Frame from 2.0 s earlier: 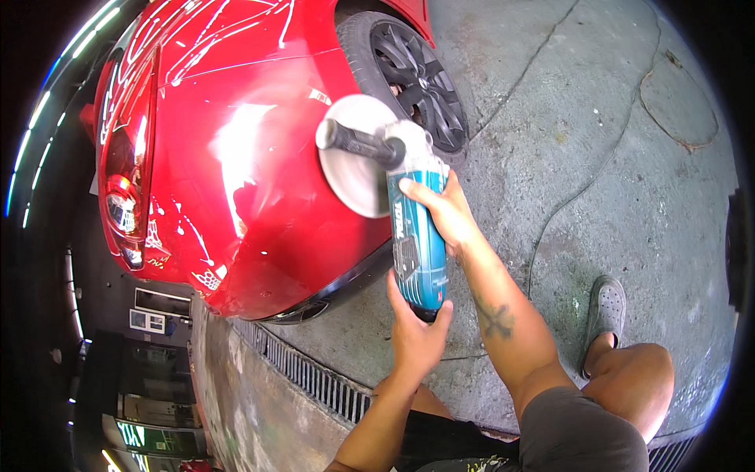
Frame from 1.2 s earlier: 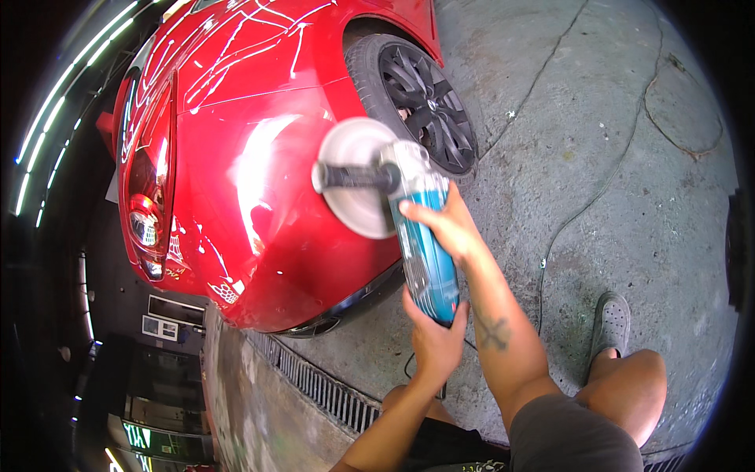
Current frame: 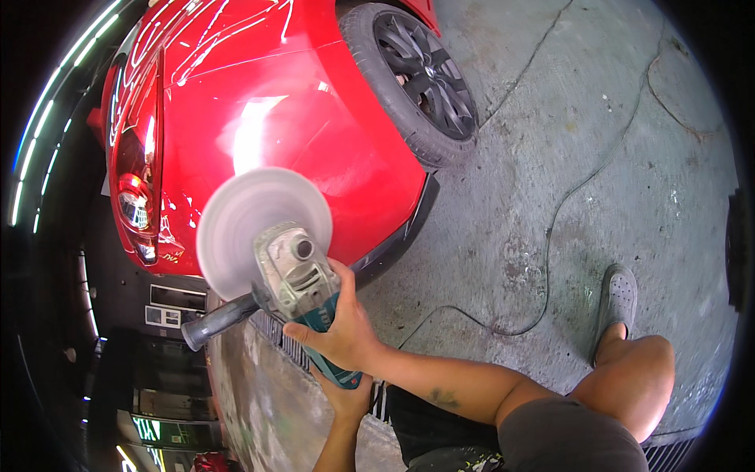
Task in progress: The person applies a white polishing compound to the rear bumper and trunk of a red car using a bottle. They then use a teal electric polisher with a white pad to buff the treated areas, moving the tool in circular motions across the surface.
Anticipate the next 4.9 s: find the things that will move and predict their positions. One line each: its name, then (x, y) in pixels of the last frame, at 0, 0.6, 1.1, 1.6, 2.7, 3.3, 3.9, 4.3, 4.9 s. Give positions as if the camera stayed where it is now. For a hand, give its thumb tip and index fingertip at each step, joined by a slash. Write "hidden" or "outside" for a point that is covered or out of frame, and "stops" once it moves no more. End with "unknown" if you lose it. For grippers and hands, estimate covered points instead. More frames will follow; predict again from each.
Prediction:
teal electric polisher with white pad: (304, 293) (338, 197) (321, 283) (359, 247) (363, 285) (364, 299) (419, 255) (316, 335) (425, 194)
left hand: (372, 366)/(318, 346) (396, 312)/(338, 283) (373, 366)/(325, 348) (385, 346)/(338, 319) (337, 375)/(309, 338) (308, 384)/(293, 339) (411, 350)/(371, 312) (327, 407)/(287, 382) (450, 307)/(389, 269)
right hand: (288, 326)/(334, 255) (312, 203)/(365, 165) (303, 313)/(342, 253) (349, 255)/(382, 225) (363, 299)/(368, 277) (367, 318)/(345, 308) (427, 260)/(408, 251) (301, 367)/(329, 319) (429, 189)/(431, 177)

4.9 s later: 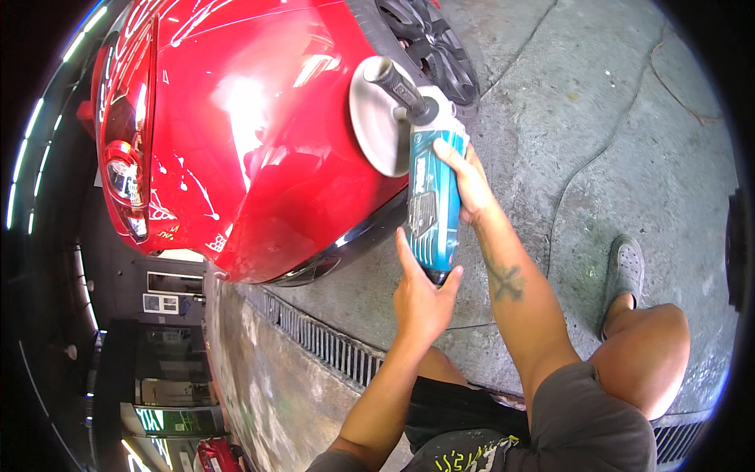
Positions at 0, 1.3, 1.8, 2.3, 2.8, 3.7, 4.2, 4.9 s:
teal electric polisher with white pad: (429, 151) (333, 240) (402, 207) (395, 245) (438, 191) (374, 64) (331, 205) (343, 170)
left hand: (458, 271)/(393, 231) (388, 327)/(331, 311) (404, 312)/(356, 285) (384, 341)/(343, 311) (462, 290)/(412, 267) (455, 179)/(374, 158) (417, 310)/(358, 299) (437, 285)/(379, 266)
right hand: (435, 144)/(435, 137) (313, 278)/(358, 204) (395, 216)/(416, 194) (400, 259)/(388, 244) (445, 190)/(446, 178) (353, 60)/(392, 40) (289, 255)/(325, 175) (342, 275)/(365, 199)

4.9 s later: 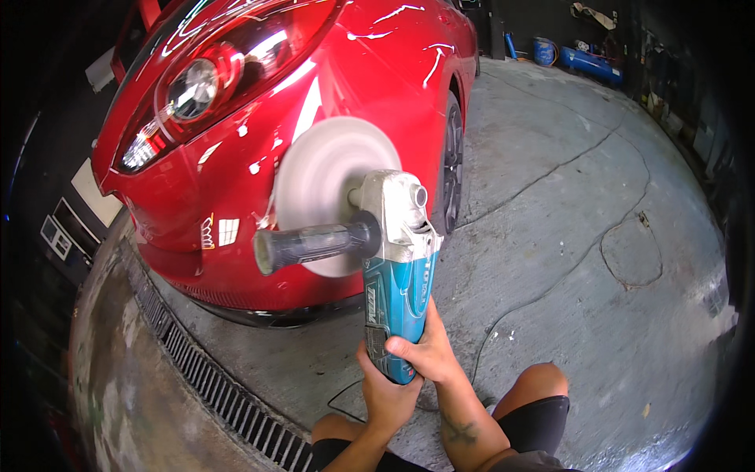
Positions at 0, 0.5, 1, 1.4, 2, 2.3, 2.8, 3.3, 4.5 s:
teal electric polisher with white pad: (395, 254) (454, 170) (390, 227) (400, 208) (427, 187) (423, 108) (436, 95) (393, 144) (439, 105)
left hand: (424, 367)/(374, 341) (458, 277)/(402, 236) (448, 266)/(398, 236) (460, 230)/(418, 204) (482, 198)/(441, 171) (474, 124)/(438, 106) (489, 105)/(451, 96) (458, 146)/(432, 136) (504, 103)/(475, 103)
right hand: (384, 340)/(405, 285) (450, 230)/(456, 207) (421, 310)/(425, 237) (460, 305)/(438, 286) (483, 270)/(463, 261) (492, 200)/(473, 199) (522, 177)/(507, 184) (547, 202)/(523, 155) (595, 216)/(573, 143)

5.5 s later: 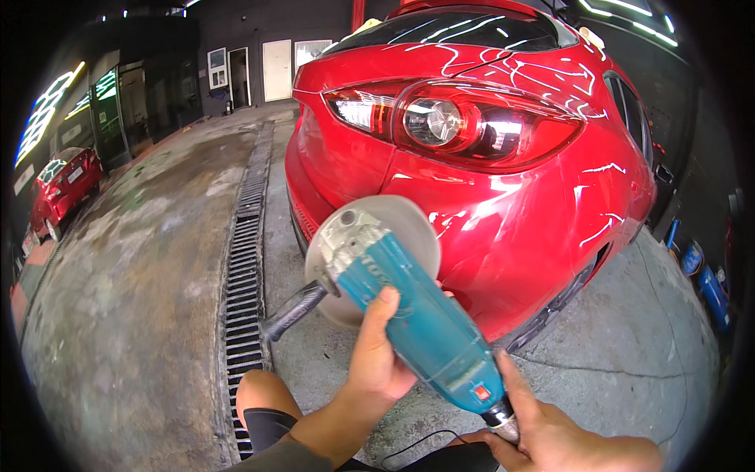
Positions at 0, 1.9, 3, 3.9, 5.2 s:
teal electric polisher with white pad: (383, 283) (352, 294) (371, 344) (456, 287) (354, 322)
left hand: (384, 287)/(430, 282) (335, 321)/(382, 293) (389, 383)/(406, 342) (474, 347)/(479, 311) (348, 353)/(385, 324)
right hand: (495, 443)/(507, 349) (413, 448)/(425, 383) (419, 436)/(447, 390) (461, 445)/(492, 401) (397, 426)/(434, 379)

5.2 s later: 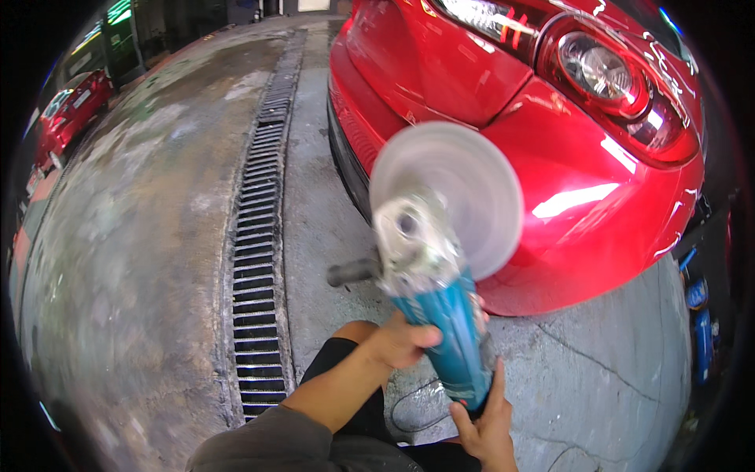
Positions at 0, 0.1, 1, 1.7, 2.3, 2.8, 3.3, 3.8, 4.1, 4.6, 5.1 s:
teal electric polisher with white pad: (428, 281) (398, 267) (398, 270) (493, 270) (439, 321) (496, 330) (419, 304) (418, 334) (420, 341) (360, 256) (394, 290)
left hand: (435, 336)/(469, 293) (396, 312)/(438, 276) (407, 310)/(441, 277) (522, 342)/(522, 303) (456, 379)/(471, 341) (503, 394)/(515, 356) (427, 355)/(448, 316) (428, 371)/(442, 354) (430, 379)/(441, 363) (368, 292)/(387, 264) (411, 343)/(431, 301)
right hand: (449, 408)/(498, 360) (430, 397)/(478, 348) (439, 419)/(488, 362) (473, 416)/(522, 375) (473, 400)/(503, 365) (500, 401)/(533, 375) (459, 389)/(489, 353) (465, 395)/(484, 362) (460, 400)/(478, 370) (408, 357)/(436, 312) (431, 375)/(461, 337)

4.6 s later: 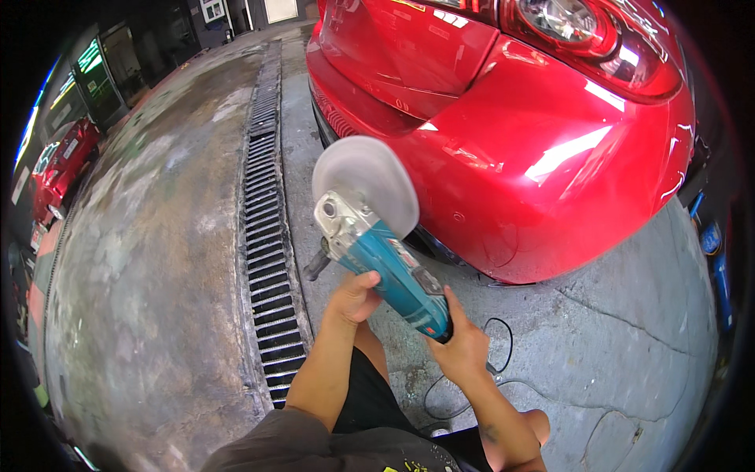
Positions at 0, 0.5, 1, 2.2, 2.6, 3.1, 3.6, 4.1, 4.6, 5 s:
teal electric polisher with white pad: (368, 245) (408, 274) (511, 308) (559, 280) (520, 279) (556, 259) (611, 254) (610, 274) (604, 252) (586, 269)
left hand: (381, 278)/(396, 249) (432, 324)/(445, 279) (512, 356)/(508, 327) (580, 336)/(560, 279) (544, 343)/(534, 288) (581, 323)/(577, 275) (619, 313)/(619, 271) (609, 323)/(606, 292) (612, 314)/(610, 278) (591, 330)/(588, 288)
right hand: (432, 340)/(453, 290) (458, 355)/(482, 312) (484, 348)/(500, 327) (484, 357)/(501, 338) (481, 365)/(505, 339) (523, 366)/(563, 336) (544, 354)/(564, 333) (536, 349)/(541, 341) (535, 349)/(559, 329) (516, 363)/(539, 339)

